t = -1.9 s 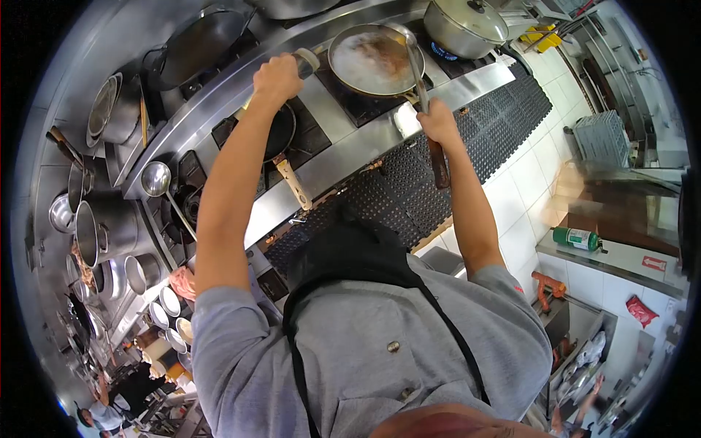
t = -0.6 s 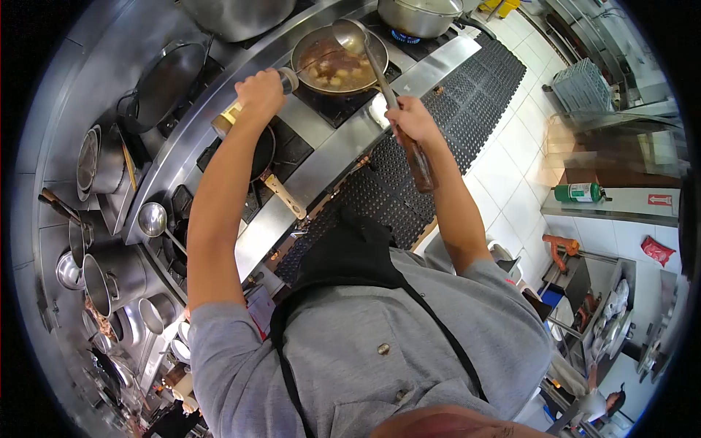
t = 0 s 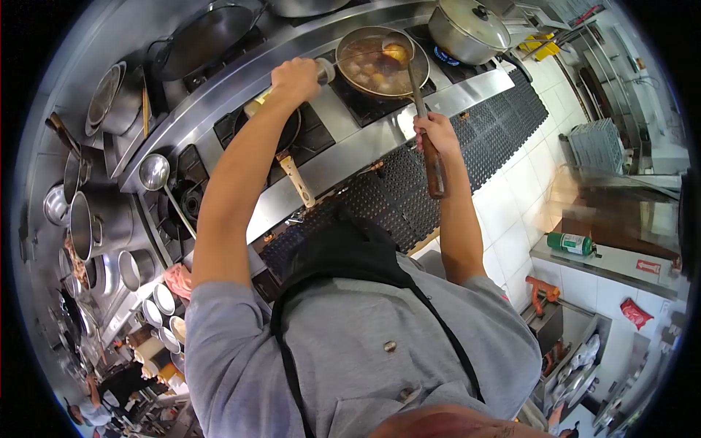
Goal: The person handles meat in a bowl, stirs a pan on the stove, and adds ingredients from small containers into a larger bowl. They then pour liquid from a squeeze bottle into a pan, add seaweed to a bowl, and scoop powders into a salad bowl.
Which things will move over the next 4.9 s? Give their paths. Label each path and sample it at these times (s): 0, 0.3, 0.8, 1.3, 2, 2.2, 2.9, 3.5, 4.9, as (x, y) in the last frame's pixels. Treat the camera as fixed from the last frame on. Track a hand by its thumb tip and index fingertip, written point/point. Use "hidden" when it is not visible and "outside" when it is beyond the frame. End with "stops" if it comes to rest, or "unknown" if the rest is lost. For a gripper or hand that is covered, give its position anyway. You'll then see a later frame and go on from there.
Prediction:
squeeze bottle of brown sauce: (290, 87) (285, 119) (119, 342) (124, 332) (127, 326) (127, 324) (127, 324) hidden hidden
brass-tinted ladle with wooden handle: (419, 104) (413, 102) (407, 107) (399, 121) (390, 135) (411, 127) (409, 72) (450, 129) (438, 165)
left hand: (311, 84)/(302, 69) (299, 113)/(281, 89) (126, 318)/(115, 316) (121, 315)/(115, 320) (119, 316)/(112, 328) (125, 320)/(118, 328) (277, 293)/(262, 291) (322, 294)/(326, 304) (296, 209)/(299, 205)
right hand: (415, 117)/(417, 122) (415, 108)/(409, 110) (399, 125)/(402, 124) (399, 144)/(410, 147) (383, 141)/(386, 149) (404, 130)/(404, 135) (418, 103)/(406, 91) (447, 142)/(440, 134) (467, 188)/(449, 178)

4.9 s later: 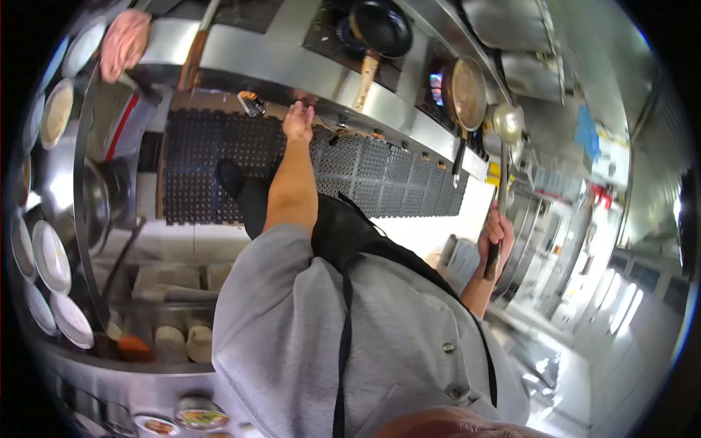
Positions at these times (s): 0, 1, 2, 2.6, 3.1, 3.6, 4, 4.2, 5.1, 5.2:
brass-tinted ladle with wooden handle: (503, 188) (322, 30) (300, 16) stops
round plastic seaweed container: (134, 341) hidden hidden (277, 350) (334, 267) (373, 247) (373, 235) (374, 223) (373, 269) (350, 290)
round orange lid: (134, 350) (134, 350) hidden (264, 314) (395, 259) (355, 188) (360, 180) (358, 165) (373, 198) (341, 209)
clump of dark seaweed: hidden hidden hidden hidden hidden (350, 240) (380, 238) (404, 216) hidden hidden
left hand: (296, 99)/(298, 99) (235, 236)/(216, 238) (279, 315)/(275, 313) (226, 338)/(217, 326) (297, 228)/(305, 214) (337, 212)/(340, 202) (345, 202)/(341, 189) (343, 190)/(343, 179) (314, 245)/(320, 228) (289, 269)/(296, 253)
right hand: (505, 214)/(497, 200) (309, 51)/(308, 59) (120, 310)/(128, 314) (244, 276)/(241, 275) (379, 213)/(382, 198) (371, 245)/(369, 245) (387, 240)/(376, 236) (405, 217)/(398, 209) (372, 165)/(357, 151) (337, 171)/(324, 161)

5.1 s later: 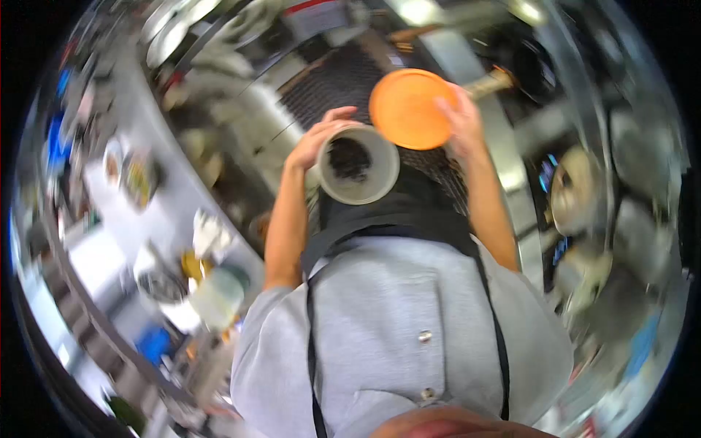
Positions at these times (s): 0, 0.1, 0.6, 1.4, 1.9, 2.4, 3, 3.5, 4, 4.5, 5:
round plastic seaweed container: (358, 164) (333, 163) (264, 138) (186, 111) hidden hidden hidden hidden hidden hidden hidden
round orange lid: (414, 108) (369, 101) (206, 109) (174, 110) hidden hidden hidden hidden (161, 96) stops
steel bowl of sliced vegetables: (139, 178) (139, 178) (139, 178) (139, 178) (139, 178) (139, 178) (155, 86) (174, 9) outside outside outside
left hand: (341, 123)/(359, 123) (308, 126)/(324, 127) (233, 120)/(243, 119) (185, 111)/(188, 110) (166, 112)/(173, 106) (148, 184)/(149, 179) (151, 107)/(148, 108) (155, 27)/(154, 25) outside outside outside
right hand: (436, 95)/(434, 81) (408, 85)/(405, 76) (269, 94)/(275, 84) (377, 170)/(398, 173) (322, 92)/(324, 86) (251, 65)/(254, 59) outside outside outside outside outside

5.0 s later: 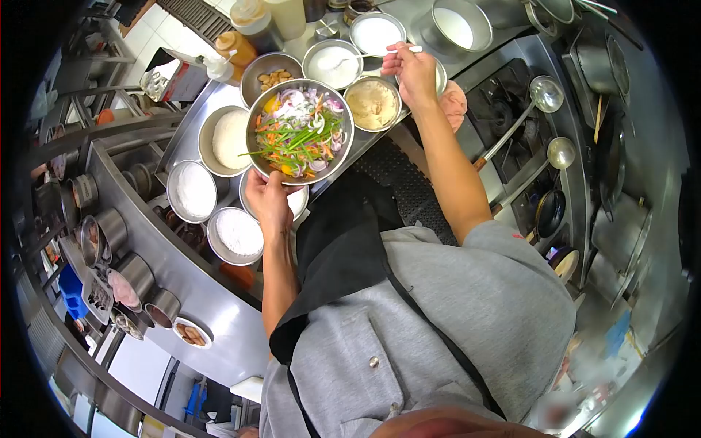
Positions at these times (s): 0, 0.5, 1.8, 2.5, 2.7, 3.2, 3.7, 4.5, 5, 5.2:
steel bowl of sliced vegetables: (299, 131) (311, 118) (318, 144) (307, 155) (318, 147) (283, 208) (249, 277) (254, 271) (255, 265) (257, 266)
long metal spoon: (375, 55) (404, 82) (416, 101) (411, 105) (414, 108) (389, 100) (413, 81) stops
white plastic scoop spoon: hidden hidden hidden hidden hidden hidden hidden (324, 109) (310, 132) (298, 141)
left hand: (280, 168)/(277, 160) (286, 153)/(283, 145) (294, 177)/(291, 168) (286, 190)/(281, 179) (294, 181)/(293, 172) (268, 247)/(264, 234) (270, 301)/(261, 299) (275, 290)/(268, 290) stops
right hand: (400, 41)/(388, 48) (421, 75)/(412, 76) (443, 112)/(430, 109) (435, 107)/(425, 108) (460, 120)/(447, 118) (404, 96)/(405, 92) (352, 69)/(352, 54) (325, 104)/(322, 100) (310, 116)/(309, 114) (309, 131)/(297, 126)

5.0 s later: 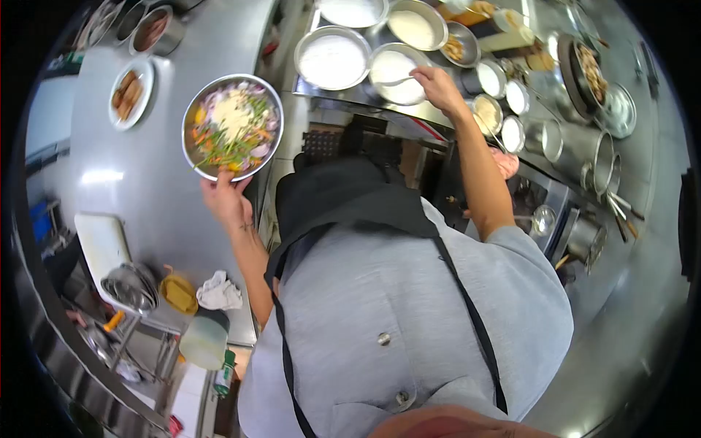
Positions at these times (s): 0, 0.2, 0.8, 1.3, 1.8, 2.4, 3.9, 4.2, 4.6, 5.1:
steel bowl of sliced vegetables: (232, 128) (235, 130) (236, 134) (237, 131) (236, 131) (243, 117) (234, 130) (246, 112) (231, 134) (254, 109)
white plastic scoop spoon: (398, 81) (399, 74) (312, 58) (283, 58) (307, 67) (292, 37) (296, 55) (299, 40) (300, 67) (306, 47)
left hand: (229, 168)/(219, 158) (227, 172)/(218, 163) (226, 175)/(219, 169) (225, 168)/(220, 168) (225, 169)/(220, 168) (226, 153)/(224, 151) (221, 168)/(216, 165) (228, 148)/(225, 145) (216, 170)/(213, 168) (234, 145)/(232, 138)
right hand: (416, 72)/(412, 71) (417, 77)/(412, 66) (322, 59)/(314, 53) (311, 51)/(297, 48) (318, 67)/(311, 64) (316, 39)/(307, 29) (325, 52)/(311, 46) (320, 44)/(310, 37) (323, 59)/(315, 58) (324, 47)/(316, 39)

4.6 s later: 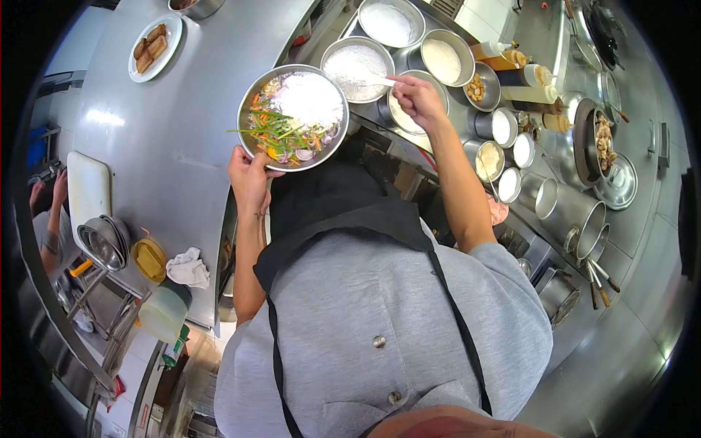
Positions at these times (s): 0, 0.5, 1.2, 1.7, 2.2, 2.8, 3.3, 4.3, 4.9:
steel bowl of sliced vegetables: (292, 117) (326, 103) (318, 104) (291, 121) (290, 119) (301, 115) (303, 115) (312, 103) (284, 126)
white plastic scoop spoon: (372, 80) (385, 64) (391, 53) (378, 84) (384, 72) (372, 79) (366, 73) (381, 52) (378, 72)
left hand: (266, 148)/(262, 144) (293, 130)/(292, 122) (288, 131)/(287, 125) (265, 150)/(262, 146) (264, 151)/(261, 143) (272, 144)/(270, 136) (274, 142)/(273, 137) (283, 130)/(280, 127) (259, 156)/(257, 149)
right hand: (397, 82)/(388, 77) (402, 72)/(396, 61) (416, 63)/(408, 55) (392, 85)/(383, 80) (412, 76)/(403, 72) (385, 82)/(380, 74) (407, 74)/(393, 69) (405, 57)/(400, 49) (409, 75)/(397, 69)

